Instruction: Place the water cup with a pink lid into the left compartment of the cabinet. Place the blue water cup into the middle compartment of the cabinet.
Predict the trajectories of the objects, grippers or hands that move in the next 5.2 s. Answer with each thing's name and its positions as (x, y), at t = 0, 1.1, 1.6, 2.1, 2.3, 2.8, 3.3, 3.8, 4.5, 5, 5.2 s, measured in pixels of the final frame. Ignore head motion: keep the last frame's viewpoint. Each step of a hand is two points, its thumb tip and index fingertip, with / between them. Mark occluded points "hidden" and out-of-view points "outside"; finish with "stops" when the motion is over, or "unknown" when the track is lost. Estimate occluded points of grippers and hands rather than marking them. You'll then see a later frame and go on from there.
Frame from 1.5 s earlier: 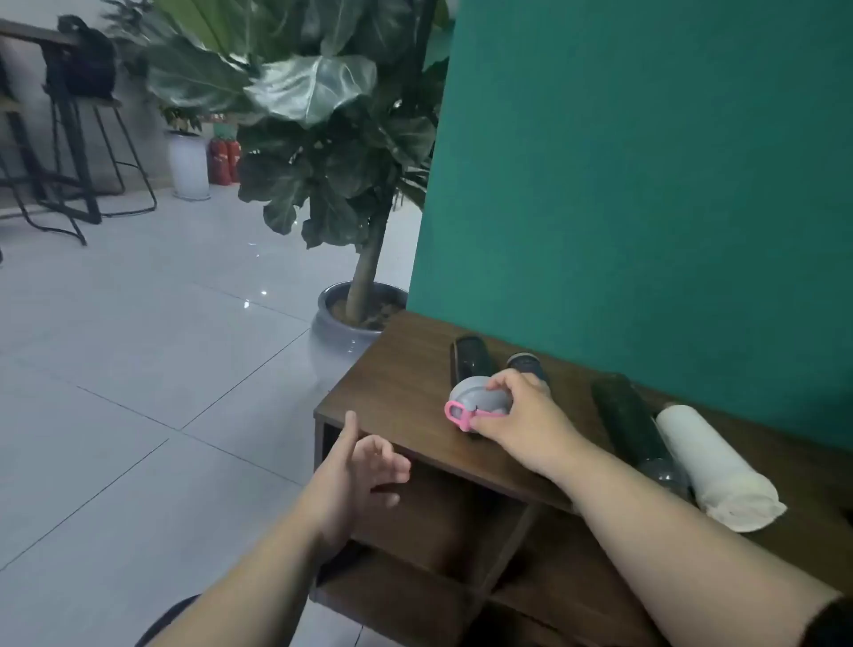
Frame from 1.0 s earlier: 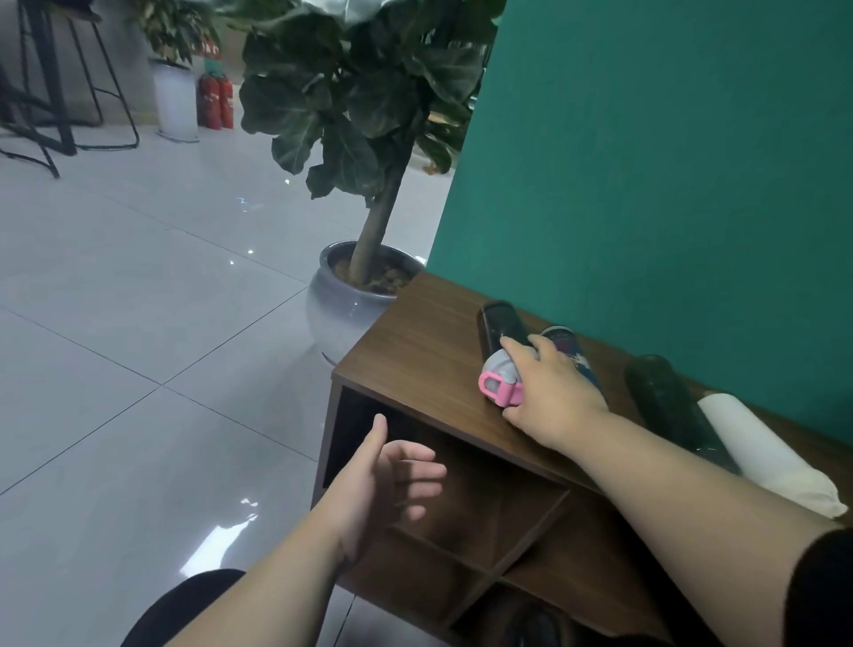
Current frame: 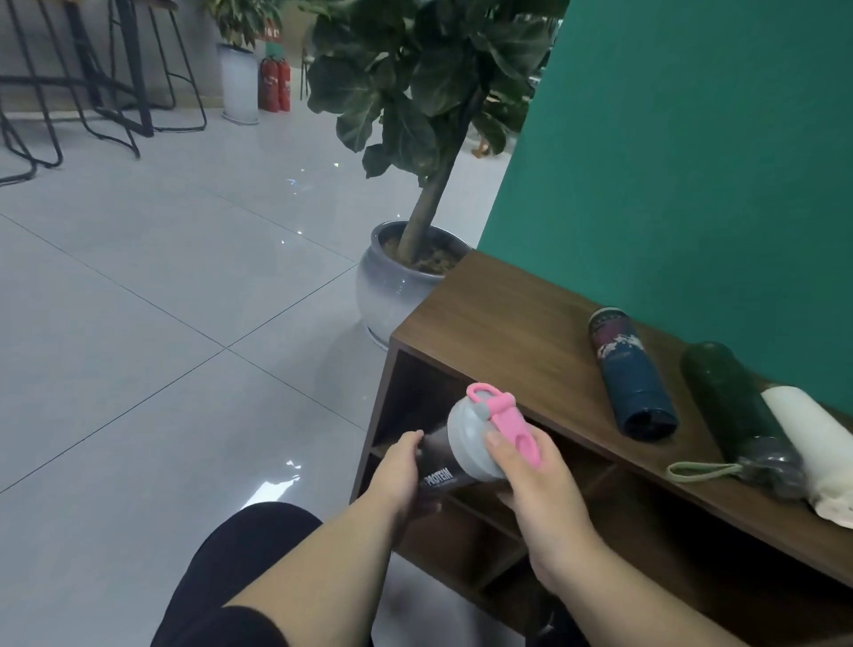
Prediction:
dark shaker cup with gray and pink lid: (469, 447) (427, 404) (421, 400) (426, 409) stops
blue patterned thermos: (630, 375) (630, 375) (630, 375) (630, 375) (630, 375) (631, 365) (578, 431) (530, 503) (509, 456) stops
left hand: (428, 431)/(439, 452) (407, 416)/(407, 426) (398, 412)/(409, 426) (415, 446)/(426, 457) (458, 445)/(468, 461) (480, 476)/(489, 491) (440, 416)/(473, 428) (486, 483)/(497, 505) (485, 458)/(484, 472) (494, 454)/(496, 457) (492, 461)/(494, 470)
right hand: (481, 432)/(491, 422) (429, 388)/(443, 389) (420, 388)/(439, 392) (437, 463)/(435, 449) (479, 475)/(472, 469) (602, 404)/(658, 394) (610, 442)/(660, 396) (504, 518)/(539, 485) (489, 445)/(519, 440) (493, 444)/(520, 444) (493, 470)/(523, 447)

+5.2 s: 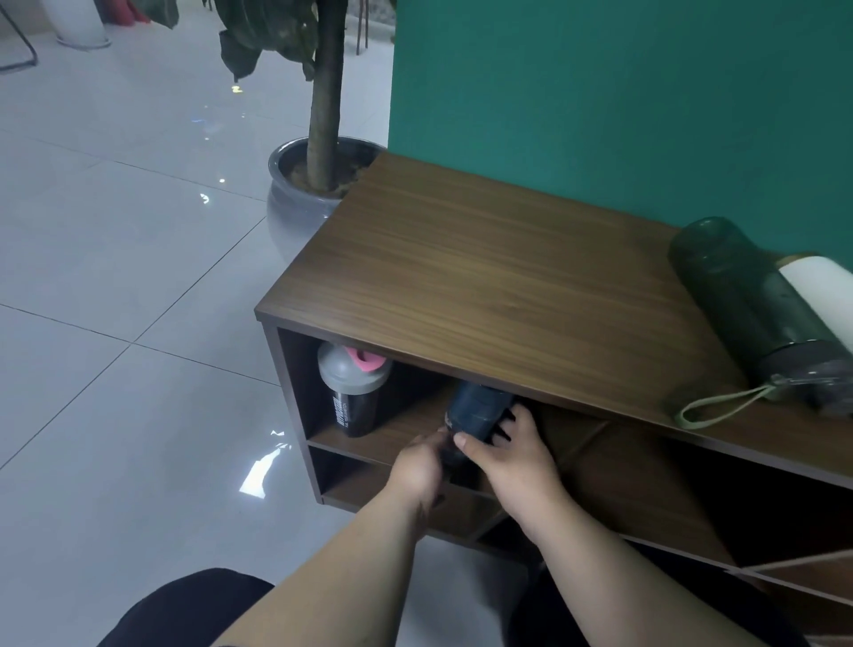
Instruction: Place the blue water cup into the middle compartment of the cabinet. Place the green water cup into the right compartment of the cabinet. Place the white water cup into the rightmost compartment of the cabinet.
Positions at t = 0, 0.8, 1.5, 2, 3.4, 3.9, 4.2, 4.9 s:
green bottle with strap: (757, 311) (778, 307) outside (709, 569) (614, 469) stops
white lidded tumbler: (824, 296) (824, 296) (824, 296) (824, 296) (824, 296) (824, 296) (839, 336) outside
left hand: (451, 430)/(458, 436) (590, 532)/(596, 541) (618, 476)/(642, 513) (636, 534)/(616, 537) (585, 453)/(581, 459) (624, 511)/(623, 522) (626, 522)/(630, 545) (690, 558)/(695, 560)
right hand: (452, 447)/(487, 403) (815, 371)/outside outside outside (609, 467)/(641, 446) outside outside outside

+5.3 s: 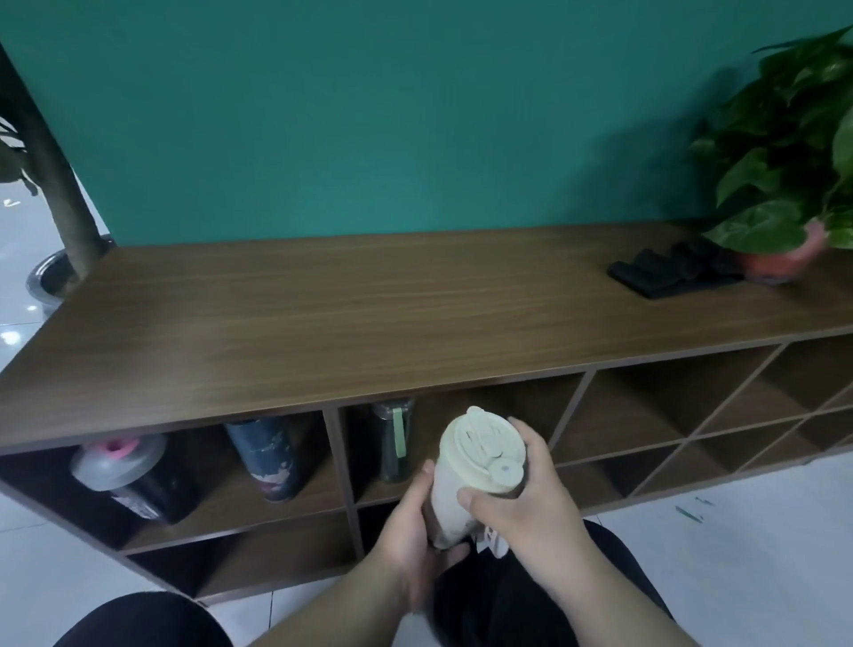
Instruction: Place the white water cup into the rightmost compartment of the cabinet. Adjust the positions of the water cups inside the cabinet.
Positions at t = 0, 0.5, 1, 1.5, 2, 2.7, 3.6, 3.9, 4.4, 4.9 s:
white lidded tumbler: (472, 478) (485, 439) (481, 429) (480, 429) (484, 425) (491, 421) stops
left hand: (438, 464)/(464, 479) (463, 426)/(479, 438) (459, 413)/(471, 409) (450, 410)/(460, 413) (461, 403)/(475, 397) (336, 503)/(343, 514) (376, 456)/(372, 449) (369, 407)/(373, 407) (363, 427)/(381, 414) (356, 439)/(376, 430)
right hand: (459, 508)/(496, 422) (472, 430)/(502, 396) (472, 412)/(492, 381) (487, 431)/(491, 382) (495, 432)/(490, 383) (389, 540)/(386, 531) (396, 482)/(408, 459) (409, 445)/(421, 405) (405, 450)/(396, 420) (407, 499)/(407, 479)

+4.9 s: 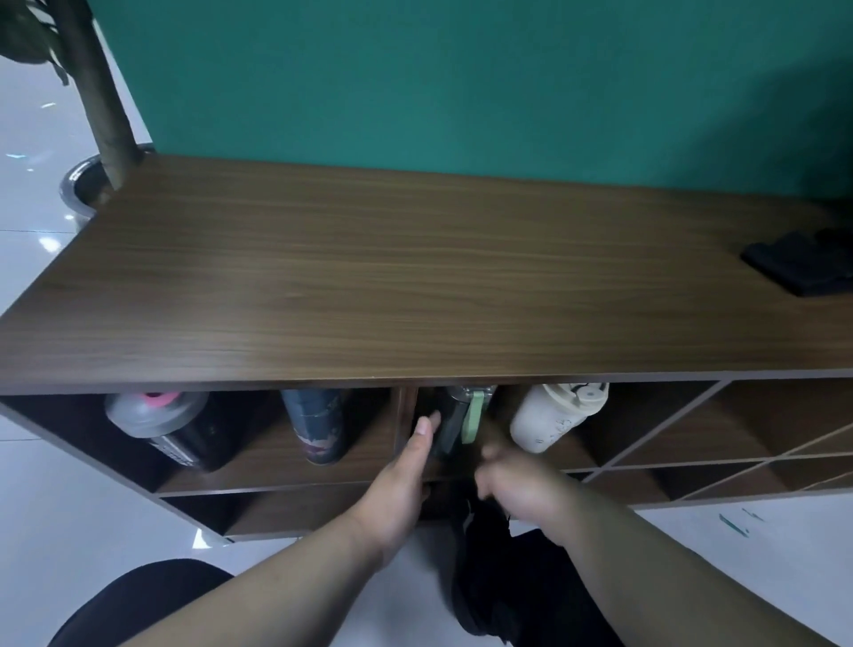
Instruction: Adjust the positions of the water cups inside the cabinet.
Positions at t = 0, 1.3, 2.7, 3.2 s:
dark shaker cup with gray and pink lid: (173, 427) (173, 427) (209, 414) (206, 413)
blue patterned thermos: (316, 423) (310, 419) (277, 416) (277, 416)
left hand: (428, 421)/(445, 410) (282, 404)/(316, 416) (89, 401)/(151, 404) (94, 385)/(160, 396)
right hand: (478, 497)/(472, 469) (310, 449)/(311, 401) (160, 473)/(176, 395) (142, 486)/(181, 379)

